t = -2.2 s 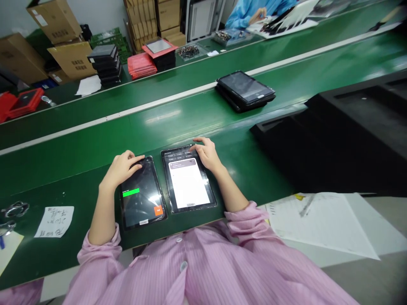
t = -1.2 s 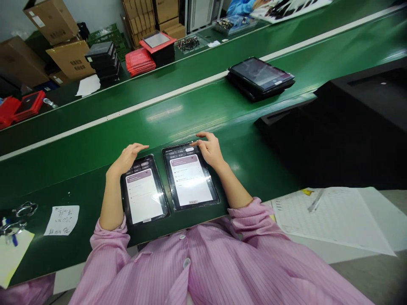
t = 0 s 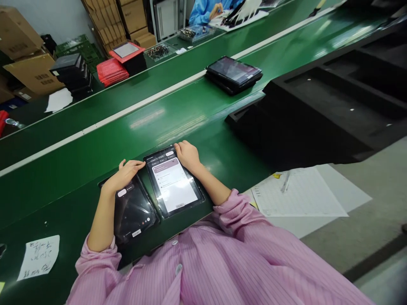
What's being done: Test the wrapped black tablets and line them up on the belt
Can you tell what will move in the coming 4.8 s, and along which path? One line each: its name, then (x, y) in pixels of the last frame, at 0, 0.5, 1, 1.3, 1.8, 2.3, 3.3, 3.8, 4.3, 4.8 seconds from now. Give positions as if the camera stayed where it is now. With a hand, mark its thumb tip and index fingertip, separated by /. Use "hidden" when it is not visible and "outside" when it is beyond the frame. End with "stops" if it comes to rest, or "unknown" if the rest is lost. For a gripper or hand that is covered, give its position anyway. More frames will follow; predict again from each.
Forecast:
left hand: (138, 166)/(148, 166) (137, 165)/(146, 166) (128, 173)/(130, 159) (128, 177)/(129, 161) (128, 188)/(126, 161) (126, 206)/(127, 168) (135, 194)/(131, 164) (134, 192)/(139, 178) (133, 191)/(138, 175) (134, 191)/(138, 175)
right hand: (175, 144)/(176, 151) (189, 131)/(174, 144) (173, 146)/(169, 152) (175, 145)/(170, 151) (177, 181)/(166, 144) (174, 149)/(174, 133) (178, 158)/(177, 146) (179, 159)/(184, 159) (179, 159)/(182, 156) (179, 159)/(181, 155)

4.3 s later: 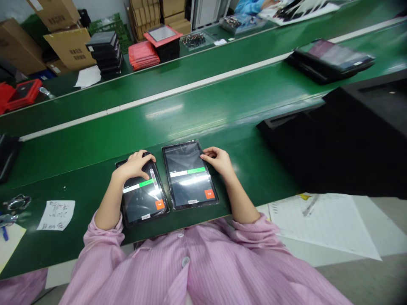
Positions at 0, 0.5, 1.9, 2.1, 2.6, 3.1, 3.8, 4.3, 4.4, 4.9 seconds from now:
left hand: (147, 177)/(154, 162) (147, 177)/(154, 163) (144, 177)/(145, 149) (122, 173)/(125, 161) (121, 169)/(123, 162) (121, 167)/(123, 161) (125, 204)/(115, 189) (131, 212)/(116, 193) (125, 209)/(115, 190) (153, 166)/(153, 157)
right hand: (200, 156)/(202, 154) (200, 155)/(202, 152) (201, 153)/(202, 148) (202, 154)/(203, 148) (201, 154)/(203, 148) (201, 154)/(202, 148) (209, 165)/(206, 161) (183, 202)/(179, 197) (183, 203)/(179, 198) (177, 207)/(175, 203)

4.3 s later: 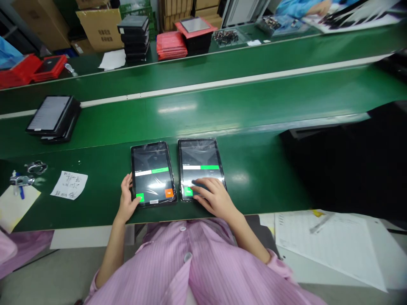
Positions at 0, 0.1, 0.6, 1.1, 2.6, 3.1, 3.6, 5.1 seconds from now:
wrapped black tablet: (153, 174) (153, 174) (153, 174) (154, 177) (127, 174) (138, 201) (176, 155) (214, 117)
wrapped black tablet: (201, 169) (201, 169) (201, 169) (201, 172) hidden (146, 182) (187, 140) (267, 81)
wrapped black tablet: (50, 114) (50, 114) (50, 114) (50, 114) (50, 114) (50, 114) (50, 114) (97, 103)
left hand: (140, 195)/(128, 175) (135, 191)/(127, 172) (168, 155)/(168, 147) (172, 152)/(170, 149) (134, 164)/(137, 155) (129, 176)/(135, 164) (157, 141)/(166, 136) (108, 125)/(112, 126)
right hand: (195, 194)/(190, 189) (194, 195)/(190, 190) (187, 198)/(185, 194) (219, 147)/(218, 141) unknown

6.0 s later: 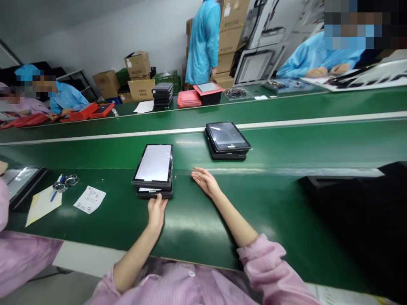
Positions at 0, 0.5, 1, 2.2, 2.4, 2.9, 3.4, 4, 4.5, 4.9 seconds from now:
wrapped black tablet: (155, 164) (161, 188) (161, 190) (186, 193) (206, 199) (197, 200) (194, 199) (237, 200) (233, 201) (233, 201)
wrapped black tablet: (154, 189) (161, 224) (160, 223) (187, 231) (186, 212) (198, 235) (188, 197) stops
wrapped black tablet: (154, 196) (159, 226) (153, 196) stops
left hand: (161, 191)/(159, 197) (129, 214)/(141, 216) (136, 191)/(142, 182) (163, 193)/(164, 185) (177, 197)/(178, 190) (130, 191)/(138, 186) (171, 206)/(169, 193) (212, 222)/(211, 205) (180, 217)/(176, 201) (157, 214)/(147, 195)
right hand: (198, 173)/(196, 168) (189, 197)/(185, 185) (186, 188)/(185, 176) (228, 191)/(208, 175) (245, 194)/(223, 180) (225, 194)/(213, 182) (226, 199)/(212, 186) (267, 200)/(256, 186) (242, 216)/(231, 208) (235, 221)/(223, 205)

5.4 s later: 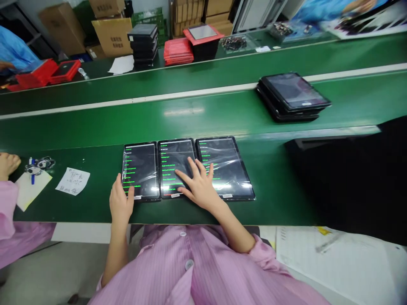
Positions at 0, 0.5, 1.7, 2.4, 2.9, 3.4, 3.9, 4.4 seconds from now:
left hand: (131, 186)/(120, 174) (131, 186)/(125, 176) (127, 184)/(112, 170) (150, 161)/(151, 144) (155, 160)/(155, 141) (144, 158)/(144, 152) (146, 152)/(147, 146) (153, 138)/(153, 140)
right hand: (180, 185)/(178, 170) (222, 184)/(221, 174) (181, 175)/(184, 160) (203, 153)/(198, 146) (183, 155)/(180, 141) (219, 146)/(219, 137) (190, 155)/(186, 142) (243, 131)/(229, 134)

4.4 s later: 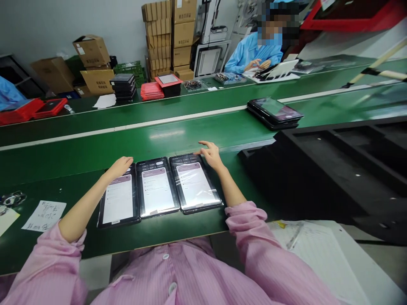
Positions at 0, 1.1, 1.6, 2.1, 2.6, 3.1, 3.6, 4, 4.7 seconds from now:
left hand: (132, 159)/(133, 162) (136, 150)/(132, 165) (167, 154)/(163, 159) unknown
right hand: (203, 148)/(195, 151) (209, 146)/(198, 152) (209, 146)/(199, 148) (200, 148)/(199, 156) (204, 143)/(195, 152) (198, 149)/(195, 153) (200, 153)/(194, 157) (205, 151)/(200, 154) (172, 214)/(168, 191)

